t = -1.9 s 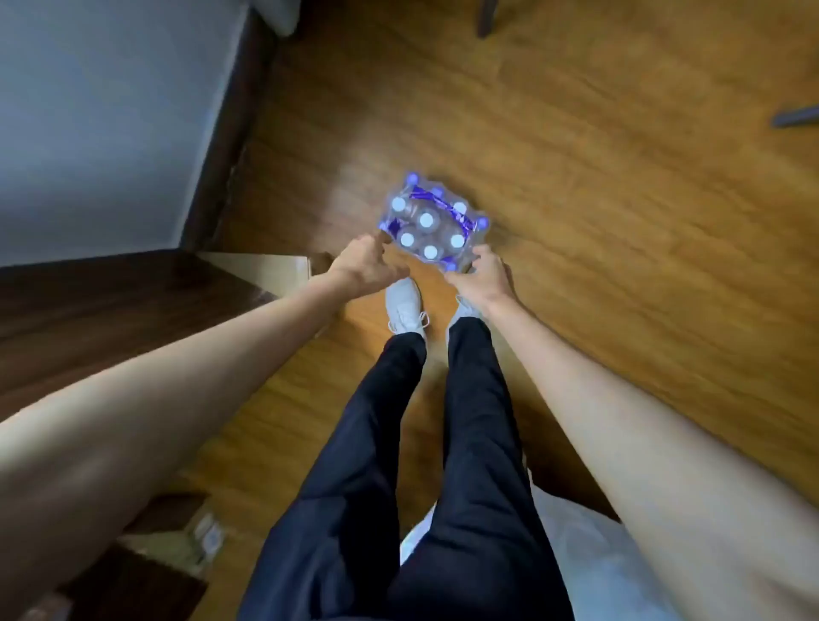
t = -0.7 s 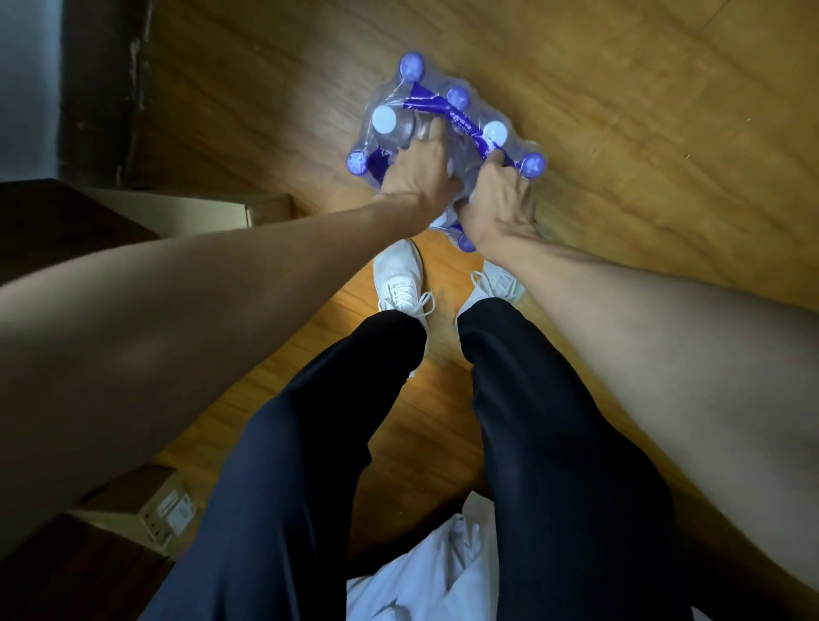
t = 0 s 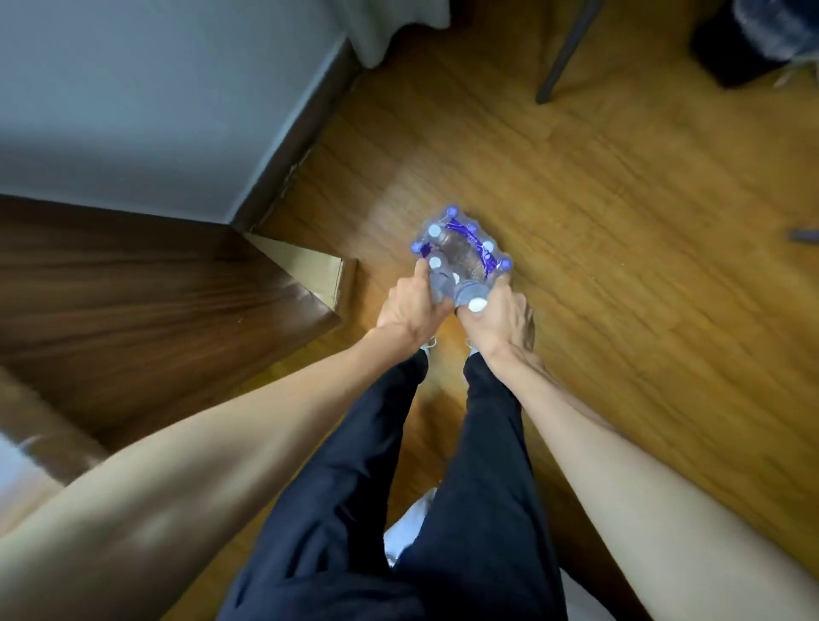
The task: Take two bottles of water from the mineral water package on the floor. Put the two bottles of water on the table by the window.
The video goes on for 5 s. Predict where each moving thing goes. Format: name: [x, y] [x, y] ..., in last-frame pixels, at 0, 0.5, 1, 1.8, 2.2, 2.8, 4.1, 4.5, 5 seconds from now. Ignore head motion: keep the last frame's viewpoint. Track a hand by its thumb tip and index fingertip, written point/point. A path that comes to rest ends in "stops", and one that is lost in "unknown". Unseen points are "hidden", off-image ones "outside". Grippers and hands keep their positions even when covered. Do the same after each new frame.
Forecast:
water bottle with white cap and blue label: [439, 287] [318, 474] outside outside outside outside outside outside outside
water bottle with white cap and blue label: [473, 298] [420, 403] outside outside outside outside outside outside outside
left hand: [451, 294]/[427, 279] [327, 462]/[287, 456] outside outside outside outside outside outside outside
right hand: [464, 302]/[495, 289] [397, 449]/[439, 406] outside outside outside outside outside outside outside

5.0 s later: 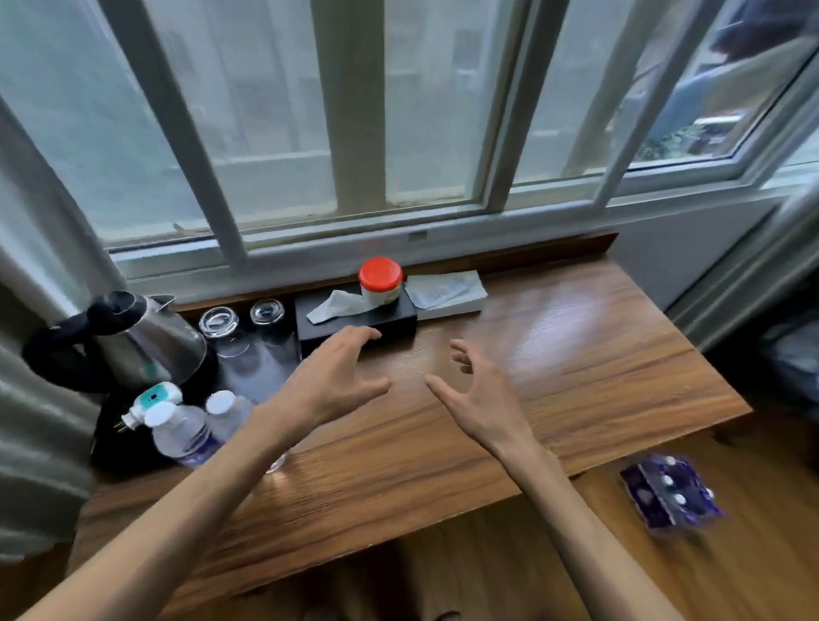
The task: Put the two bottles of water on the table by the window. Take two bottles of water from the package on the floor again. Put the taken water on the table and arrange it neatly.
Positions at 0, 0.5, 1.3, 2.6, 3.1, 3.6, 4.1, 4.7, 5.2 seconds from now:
water bottle with white cap and blue label: hidden hidden outside [690, 482] [676, 485] [744, 464] outside outside [652, 603]
water bottle with white cap and blue label: hidden hidden outside [700, 496] [681, 495] [757, 478] outside outside [655, 546]
left hand: [391, 380]/[379, 332] [641, 408]/[626, 355] outside [694, 491]/[683, 475] [675, 486]/[670, 474] [748, 469]/[732, 455] outside outside [627, 568]/[616, 590]
right hand: [426, 376]/[450, 335] [666, 431]/[694, 394] outside [695, 493]/[697, 498] [677, 493]/[682, 497] [756, 478]/[763, 481] outside outside [645, 544]/[620, 508]

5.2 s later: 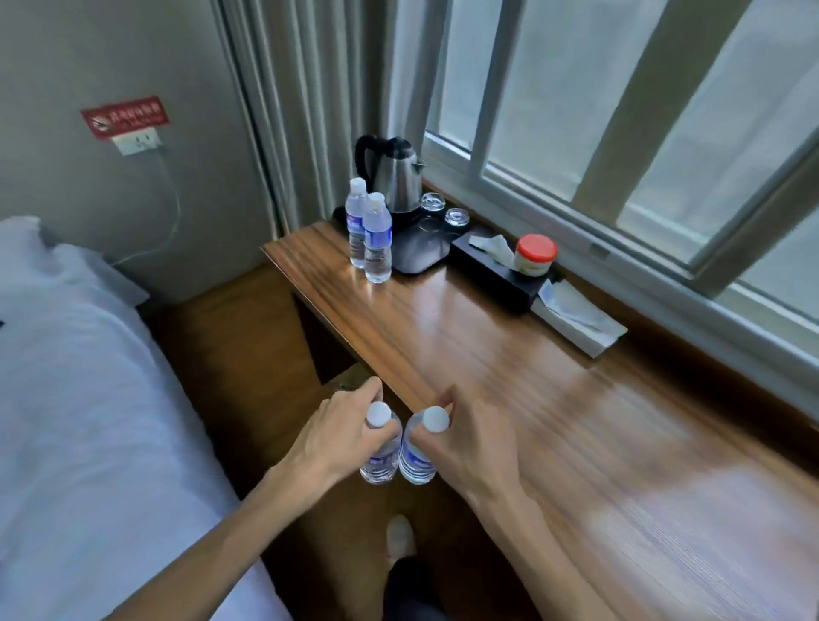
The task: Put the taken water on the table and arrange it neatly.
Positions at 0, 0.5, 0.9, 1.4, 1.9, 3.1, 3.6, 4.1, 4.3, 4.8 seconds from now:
water bottle with white cap and blue label: [380, 447] [316, 241] [312, 190] [305, 166] [306, 160] [302, 189] [324, 126] [395, 136] [403, 148] [408, 156]
water bottle with white cap and blue label: [422, 447] [339, 245] [323, 184] [314, 171] [313, 161] [323, 208] [369, 168] [415, 150] [417, 156] [421, 162]
left hand: [395, 423]/[376, 414] [335, 251]/[319, 243] [332, 213]/[321, 203] [330, 200]/[326, 191] [333, 202]/[333, 191] [316, 239]/[323, 222] [340, 177]/[342, 162] [405, 188]/[409, 173] [415, 194]/[419, 189] [422, 204]/[420, 199]
right hand: [415, 422]/[436, 409] [340, 258]/[362, 260] [329, 201]/[352, 216] [337, 203]/[352, 209] [337, 201]/[350, 205] [323, 251]/[355, 258] [372, 228]/[399, 236] [416, 199]/[439, 206] [417, 201]/[438, 213] [419, 208]/[440, 219]

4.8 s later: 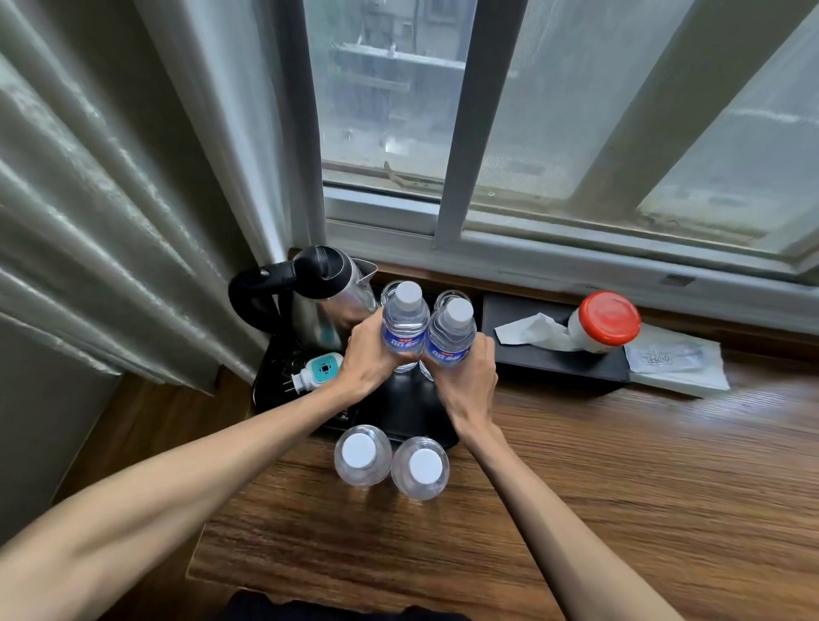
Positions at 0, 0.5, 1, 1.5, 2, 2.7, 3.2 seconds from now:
water bottle with white cap and blue label: [363, 456] [363, 456] [363, 456] [367, 458] [388, 399] [391, 358] [387, 359]
water bottle with white cap and blue label: [420, 467] [420, 467] [420, 467] [421, 465] [443, 404] [438, 369] [436, 371]
left hand: [432, 353]/[404, 327] [428, 354]/[390, 319] [305, 441]/[337, 402] [393, 486]/[374, 442] [417, 438]/[396, 382] [411, 388]/[386, 363] [412, 398]/[381, 356]
right hand: [420, 350]/[457, 346] [420, 350]/[457, 337] [462, 490]/[442, 428] [393, 491]/[418, 453] [416, 432]/[434, 407] [413, 391]/[451, 370] [414, 394]/[452, 366]

